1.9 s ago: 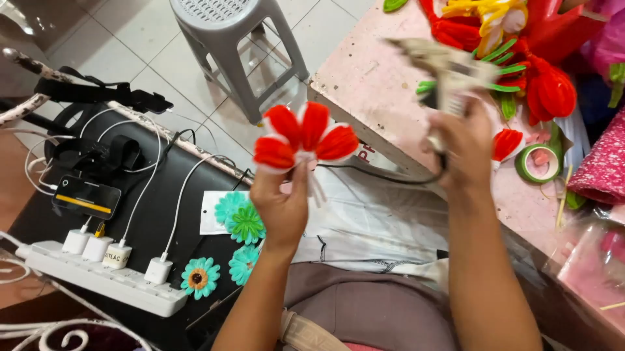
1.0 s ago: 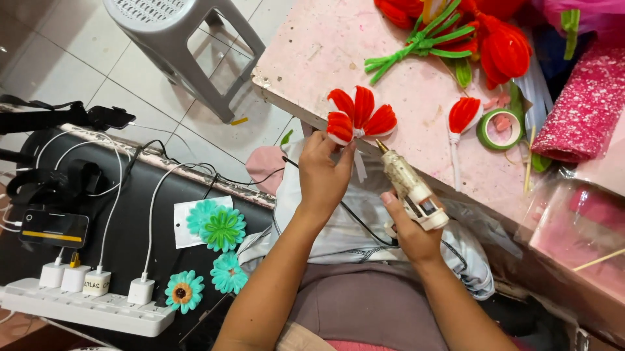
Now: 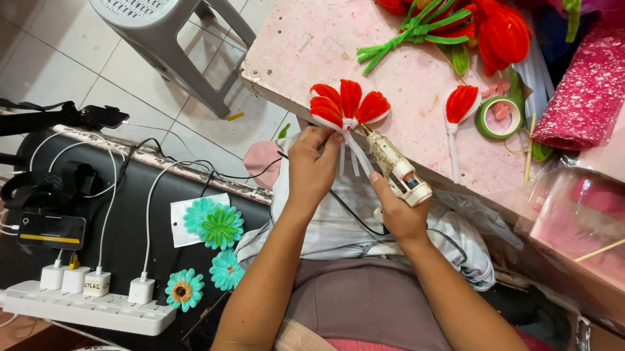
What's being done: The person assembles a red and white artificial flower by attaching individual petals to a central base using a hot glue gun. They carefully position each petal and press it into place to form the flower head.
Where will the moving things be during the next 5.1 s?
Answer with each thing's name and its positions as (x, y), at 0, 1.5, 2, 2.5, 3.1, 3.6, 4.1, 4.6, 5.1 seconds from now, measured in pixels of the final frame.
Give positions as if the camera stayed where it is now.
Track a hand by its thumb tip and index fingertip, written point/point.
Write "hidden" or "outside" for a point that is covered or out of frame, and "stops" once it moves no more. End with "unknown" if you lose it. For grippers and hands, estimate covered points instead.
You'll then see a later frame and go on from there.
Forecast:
red and white pipe-cleaner flower: (349, 110) (351, 110) (351, 110) (350, 108) (332, 104) (314, 92) (320, 85) (302, 79) (300, 82)
white hot glue gun: (395, 169) (384, 174) (392, 169) (390, 164) (443, 121) (416, 112) stops
single red petal with white stem: (461, 106) (461, 106) (461, 106) (461, 106) (461, 106) (461, 106) (467, 95) (334, 83) (293, 106)
left hand: (338, 132)/(343, 129) (339, 133)/(343, 130) (338, 135)/(341, 130) (338, 133)/(342, 128) (320, 129)/(323, 123) (310, 114)/(312, 111) (311, 109)/(312, 103) (298, 105)/(304, 100) (291, 110)/(297, 110)
right hand: (371, 174)/(376, 181) (363, 183)/(368, 181) (368, 175)/(375, 171) (361, 183)/(373, 168) (426, 123)/(431, 128) (452, 145)/(464, 130) (435, 124)/(454, 117) (345, 111)/(352, 98) (318, 129)/(325, 125)

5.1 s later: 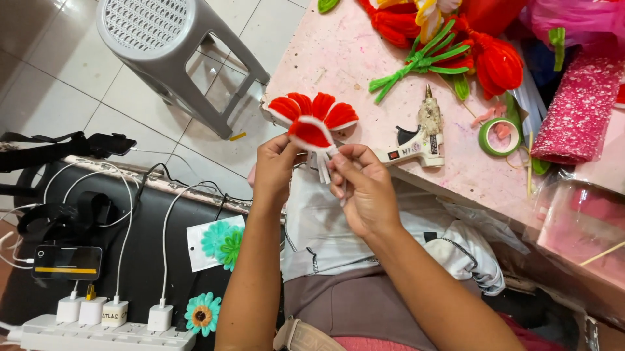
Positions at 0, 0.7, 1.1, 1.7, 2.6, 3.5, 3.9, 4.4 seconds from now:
red and white pipe-cleaner flower: (312, 110) (306, 113) (318, 119) (297, 118) (456, 198) (483, 188) (476, 186) (470, 184)
single red petal with white stem: (311, 135) (347, 122) (305, 134) (330, 158) (449, 294) (449, 292) (506, 301) (497, 312)
left hand: (306, 136)/(310, 135) (313, 141)/(311, 137) (307, 146)/(308, 144) (299, 143)/(296, 149) (445, 225)/(445, 219) (468, 208)/(469, 203) (459, 205)/(452, 217) (461, 203)/(455, 202)
right hand: (337, 155)/(342, 150) (346, 152)/(344, 143) (316, 157)/(315, 151) (342, 165)/(337, 166) (454, 300)/(462, 286) (450, 291)/(455, 290) (510, 302)/(494, 293) (486, 319)/(477, 305)

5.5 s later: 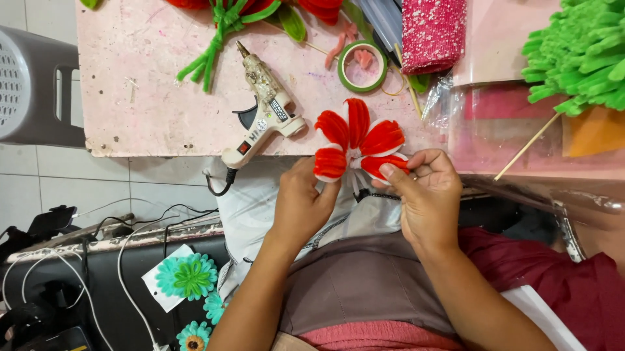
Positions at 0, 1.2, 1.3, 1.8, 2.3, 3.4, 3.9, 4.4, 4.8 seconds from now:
red and white pipe-cleaner flower: (353, 141) (349, 135) (350, 134) (352, 137) (353, 136) (357, 128) (353, 125) (353, 120) (353, 118)
single red petal with white stem: (384, 167) (383, 160) (382, 161) (379, 172) (378, 160) (371, 149) (352, 143) (351, 134) (352, 130)
left hand: (333, 171)/(336, 177) (325, 166)/(320, 157) (333, 160)/(328, 158) (333, 153)/(330, 159) (340, 153)/(339, 155) (346, 151)/(348, 148) (338, 145)/(336, 144) (341, 142)/(336, 141) (344, 139)/(338, 139)
right hand: (386, 163)/(410, 164) (378, 171)/(400, 153) (375, 175)/(397, 154) (373, 191)/(392, 172) (371, 171)/(387, 161) (391, 153)/(396, 125) (379, 144)/(386, 99) (369, 152)/(361, 143) (361, 152)/(359, 142)

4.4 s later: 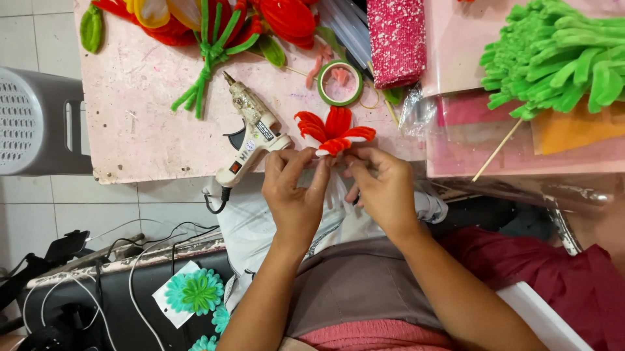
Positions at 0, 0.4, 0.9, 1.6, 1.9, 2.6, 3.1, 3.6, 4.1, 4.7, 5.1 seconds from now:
single red petal with white stem: (333, 147) (334, 143) (338, 147) (337, 145) (340, 146) (347, 143) (341, 144) (332, 145) stops
left hand: (323, 156)/(318, 155) (326, 153)/(319, 152) (324, 153)/(322, 153) (327, 155)/(320, 156) (329, 159)/(319, 163) (334, 155)/(333, 134) (328, 160)/(326, 126) (322, 152)/(321, 124) (332, 157)/(318, 124) (325, 155)/(311, 128) (322, 153)/(318, 139)
right hand: (352, 162)/(345, 154) (345, 162)/(343, 153) (343, 161)/(345, 156) (347, 158)/(346, 157) (365, 156)/(376, 121) (355, 141)/(345, 133) (354, 144)/(346, 138) (362, 148)/(363, 127) (354, 145)/(341, 130) (351, 141)/(348, 130) (352, 139)/(344, 129)

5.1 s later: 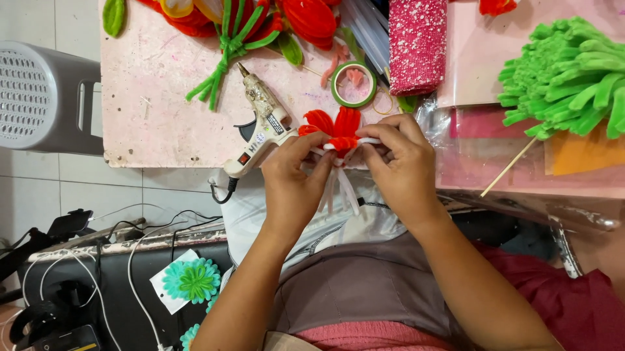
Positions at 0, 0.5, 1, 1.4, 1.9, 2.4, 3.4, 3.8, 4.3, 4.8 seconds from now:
red and white pipe-cleaner flower: (338, 135) (341, 134) (341, 139) (342, 140) (341, 142) (357, 192) (369, 251) (373, 235) (380, 240) (370, 234)
single red petal with white stem: (342, 144) (341, 142) (336, 151) (338, 151) (339, 156) (353, 223) (364, 290) (374, 270) (376, 276) (366, 269)
left hand: (333, 153)/(331, 139) (330, 151)/(326, 137) (330, 157)/(326, 144) (327, 159)/(324, 146) (335, 163)/(326, 150) (345, 210)/(340, 217) (384, 258)/(385, 208) (360, 268)/(368, 230) (363, 286)/(370, 202) (361, 261)/(364, 200)
right hand: (365, 141)/(358, 131) (372, 167)/(382, 150) (357, 166)/(354, 156) (362, 165)/(356, 157) (362, 164)/(353, 164) (374, 188)/(385, 158) (360, 197)/(336, 189) (388, 196)/(373, 191) (389, 198)/(376, 195) (393, 206)/(383, 204)

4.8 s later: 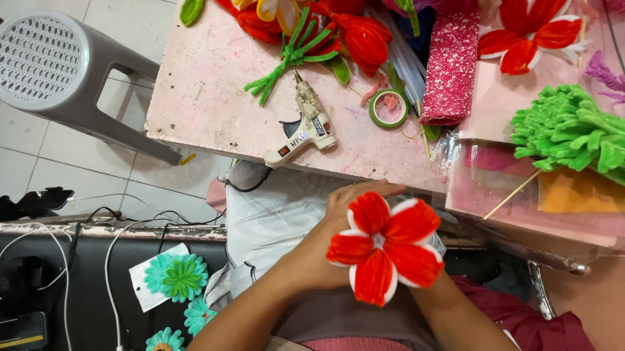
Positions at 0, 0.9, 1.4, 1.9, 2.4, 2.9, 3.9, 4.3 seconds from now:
red and white pipe-cleaner flower: (382, 245) (400, 230) (381, 191) (377, 213) (379, 242) (385, 229) (388, 229) (392, 248)
single red petal with white stem: (374, 277) (388, 261) (377, 210) (369, 243) (376, 269) (367, 245) (368, 252) (367, 272)
left hand: (393, 251)/(402, 197) (346, 224)/(361, 224) (379, 227)/(377, 204) (372, 229)/(364, 227) (363, 232)/(362, 213) (375, 245)/(376, 237) (370, 236)/(361, 250) (382, 249)/(376, 240)
right hand: (395, 229)/(386, 226) (387, 211)/(381, 214) (387, 212)/(383, 218) (395, 215)/(386, 214) (434, 233)/(425, 221) (412, 242)/(413, 219) (390, 233)/(393, 220) (384, 239)/(385, 215)

